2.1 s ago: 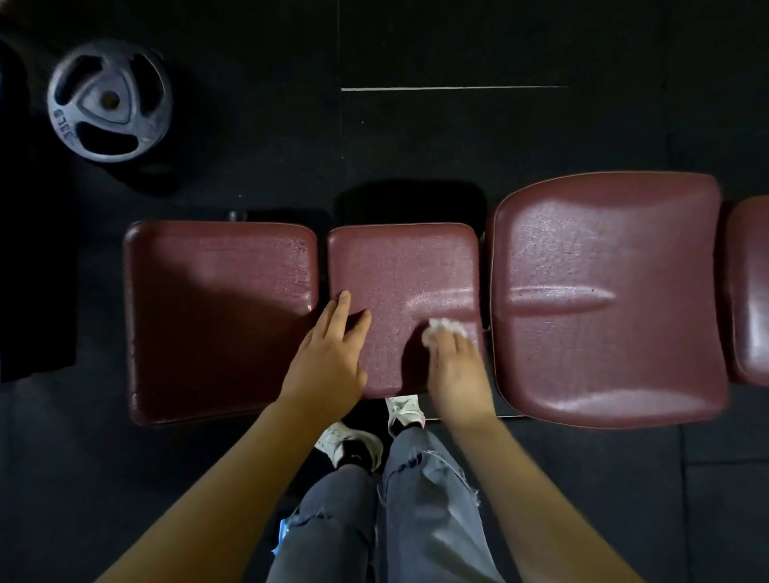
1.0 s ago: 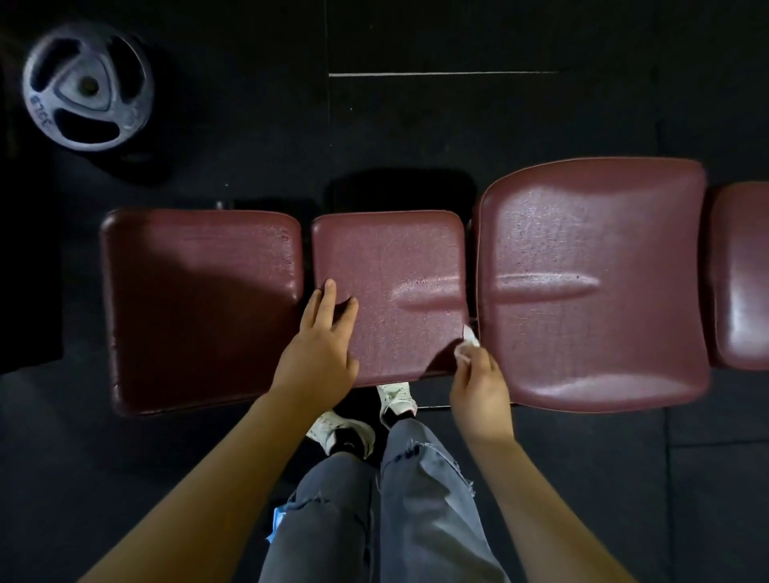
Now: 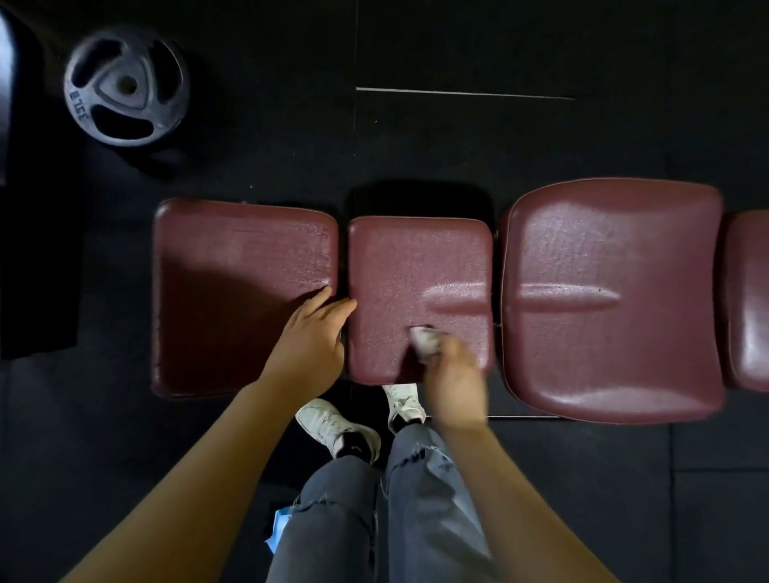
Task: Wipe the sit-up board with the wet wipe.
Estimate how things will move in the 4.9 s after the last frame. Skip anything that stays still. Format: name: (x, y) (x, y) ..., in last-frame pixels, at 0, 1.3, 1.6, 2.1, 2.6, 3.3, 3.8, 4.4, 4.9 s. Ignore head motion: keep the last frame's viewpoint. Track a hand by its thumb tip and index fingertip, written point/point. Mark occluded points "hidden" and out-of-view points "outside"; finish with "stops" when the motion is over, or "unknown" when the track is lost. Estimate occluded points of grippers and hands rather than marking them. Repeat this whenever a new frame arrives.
white wet wipe: (424, 340) (418, 280) (399, 254) (417, 230) (489, 222) (407, 175) hidden hidden hidden
left hand: (331, 331)/(350, 290) (316, 328)/(327, 283) (315, 330)/(338, 303) (326, 355)/(341, 314) (331, 346)/(345, 306) (312, 297)/(328, 254) unknown
right hand: (440, 364)/(436, 349) (433, 294)/(428, 281) (409, 277)/(404, 268) (422, 247)/(421, 232) (502, 238)/(506, 232) (427, 166)/(425, 176) unknown

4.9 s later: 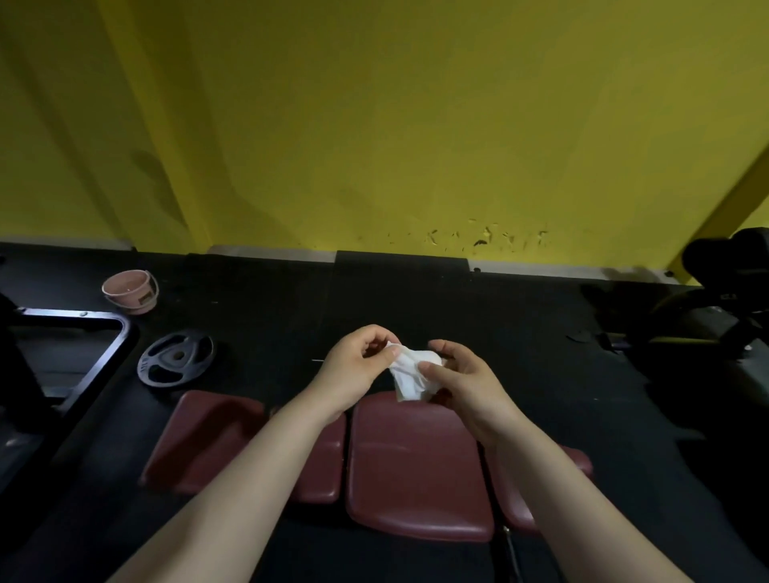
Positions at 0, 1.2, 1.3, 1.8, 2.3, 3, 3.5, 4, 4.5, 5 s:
white wet wipe: (412, 373) (427, 409) (418, 410) (408, 402) (442, 410) (414, 398) (395, 401) (452, 420) (381, 420) (413, 425)
left hand: (397, 347)/(401, 348) (398, 387)/(415, 392) (402, 389)/(416, 397) (407, 392)/(400, 380) (372, 441)/(361, 423) (352, 449)/(354, 426) (348, 451)/(354, 427) (347, 455)/(354, 428) (346, 469)/(353, 446) (345, 469)/(353, 446)
right hand: (419, 363)/(425, 347) (462, 402)/(456, 400) (453, 401)/(449, 401) (417, 395)/(419, 388) (450, 411)/(451, 406) (418, 406)/(410, 398) (385, 410)/(378, 408) (464, 435)/(457, 419) (387, 431)/(379, 426) (398, 437)/(391, 431)

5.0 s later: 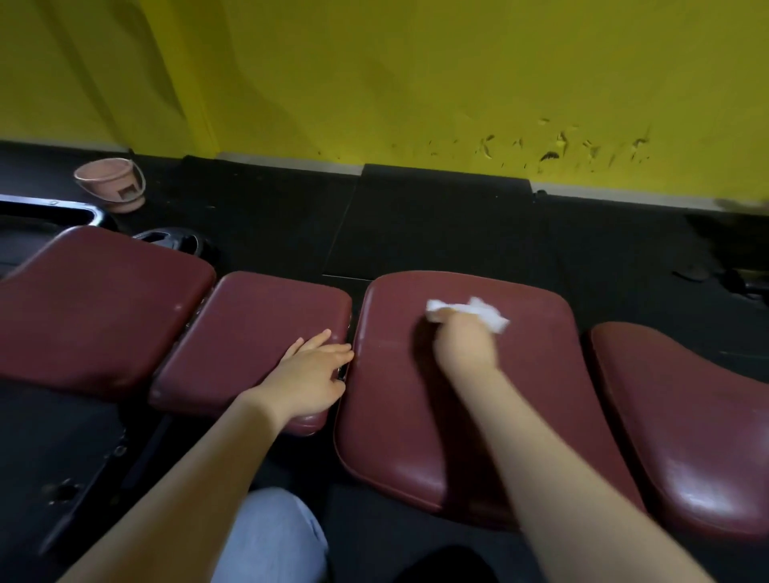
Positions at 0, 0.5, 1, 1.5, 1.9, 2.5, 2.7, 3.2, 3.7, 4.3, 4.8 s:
white wet wipe: (471, 311) (560, 355) (550, 376) (392, 373) (376, 384) (386, 400) (438, 422) (358, 431) (371, 433) (615, 491) (605, 483)
left hand: (337, 376)/(356, 342) (334, 374)/(353, 344) (335, 376)/(353, 344) (331, 379)/(352, 347) (337, 407)/(343, 389) (347, 472)/(352, 379) (356, 476)/(350, 374) (349, 465)/(350, 378) (349, 471)/(350, 373) (350, 469)/(348, 374) (354, 476)/(350, 379)
right hand: (441, 330)/(428, 322) (526, 373)/(512, 355) (563, 400)/(539, 388) (405, 402)/(386, 401) (376, 427)/(354, 412) (385, 445)/(367, 430) (468, 464)/(439, 447) (396, 490)/(367, 478) (401, 489)/(365, 472) (647, 564)/(616, 510) (648, 551)/(609, 508)

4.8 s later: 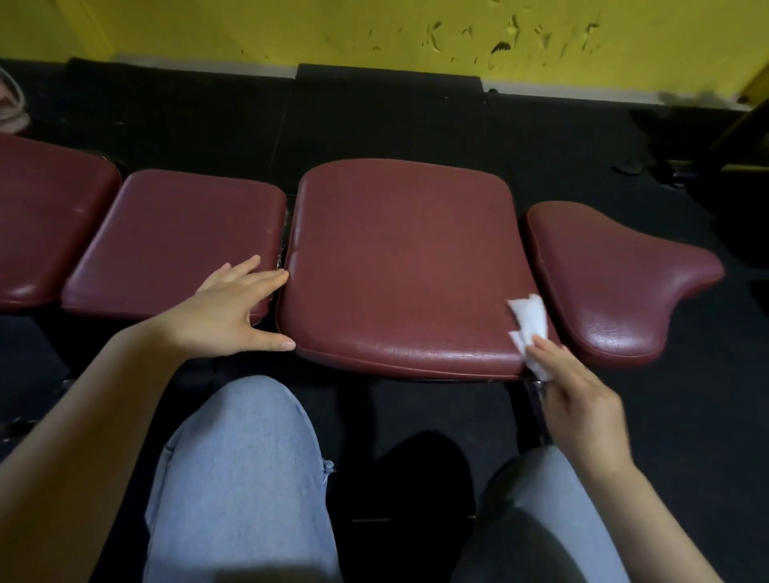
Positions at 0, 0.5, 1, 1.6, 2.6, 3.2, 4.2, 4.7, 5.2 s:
white wet wipe: (530, 329) (444, 329) (283, 314) (281, 326) (335, 253) (374, 283) (454, 166) (461, 208) (525, 320)
left hand: (297, 347)/(290, 269) (297, 340)/(290, 267) (290, 332)/(288, 265) (278, 329)/(272, 247) (307, 315)/(298, 249) (327, 310)/(324, 244) (409, 291)/(386, 225) stops
right hand: (561, 376)/(532, 348) (438, 343)/(438, 292) (297, 305)/(295, 301) (283, 324)/(293, 330) (353, 246)/(362, 253) (393, 278)/(401, 283) (466, 179)/(474, 174) (469, 211)/(460, 213) (537, 318)/(547, 334)

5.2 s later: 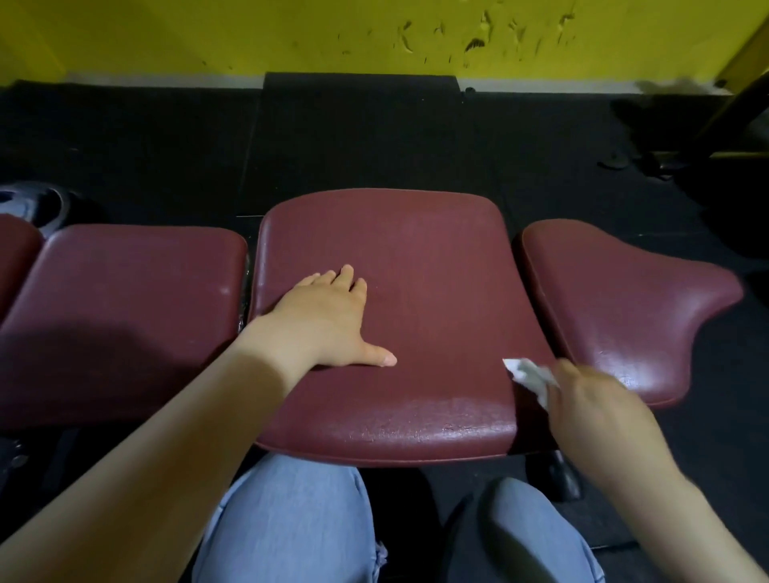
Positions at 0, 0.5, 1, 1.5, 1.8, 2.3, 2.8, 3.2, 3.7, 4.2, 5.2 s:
white wet wipe: (531, 376) (512, 286) (490, 209) (554, 345) (584, 412) (704, 350) hidden hidden hidden outside (601, 227)
left hand: (397, 357)/(364, 271) (396, 359)/(364, 271) (395, 357)/(364, 271) (396, 359)/(363, 271) (394, 359)/(362, 273) (464, 350)/(434, 279) unknown
right hand: (545, 374)/(558, 393) (520, 291)/(534, 293) (499, 217)/(509, 203) (562, 353)/(566, 362) (592, 424)/(594, 438) (728, 390)/(733, 373) unknown

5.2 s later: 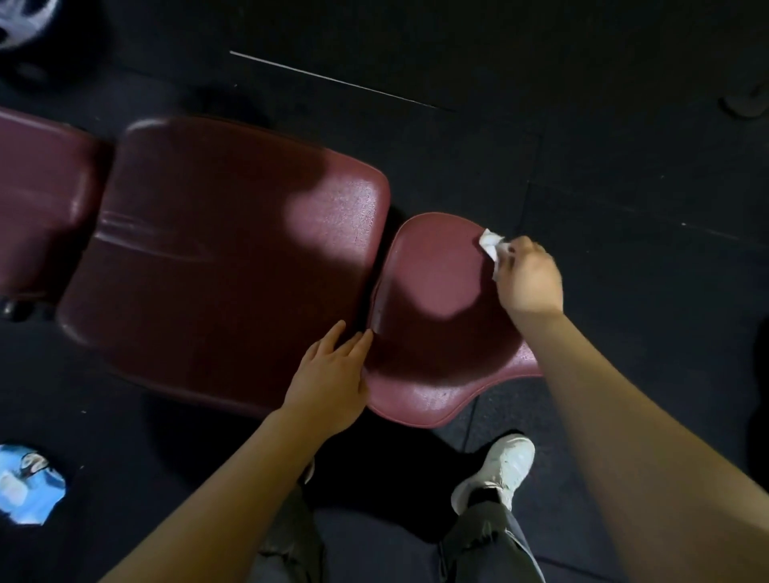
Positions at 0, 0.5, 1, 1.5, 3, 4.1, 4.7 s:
white wet wipe: (493, 246) (490, 267) (468, 282) (368, 288) (462, 364) (419, 415) (384, 259)
left hand: (368, 369)/(369, 319) (370, 373)/(371, 323) (370, 375)/(369, 323) (366, 373)/(368, 324) (340, 387)/(348, 339) (341, 403)/(349, 349) (330, 393)/(341, 341)
right hand: (509, 251)/(513, 257) (493, 270)/(495, 263) (475, 305)/(463, 292) (368, 307)/(357, 294) (474, 397)/(470, 385) (452, 426)/(432, 422) (402, 276)/(404, 258)

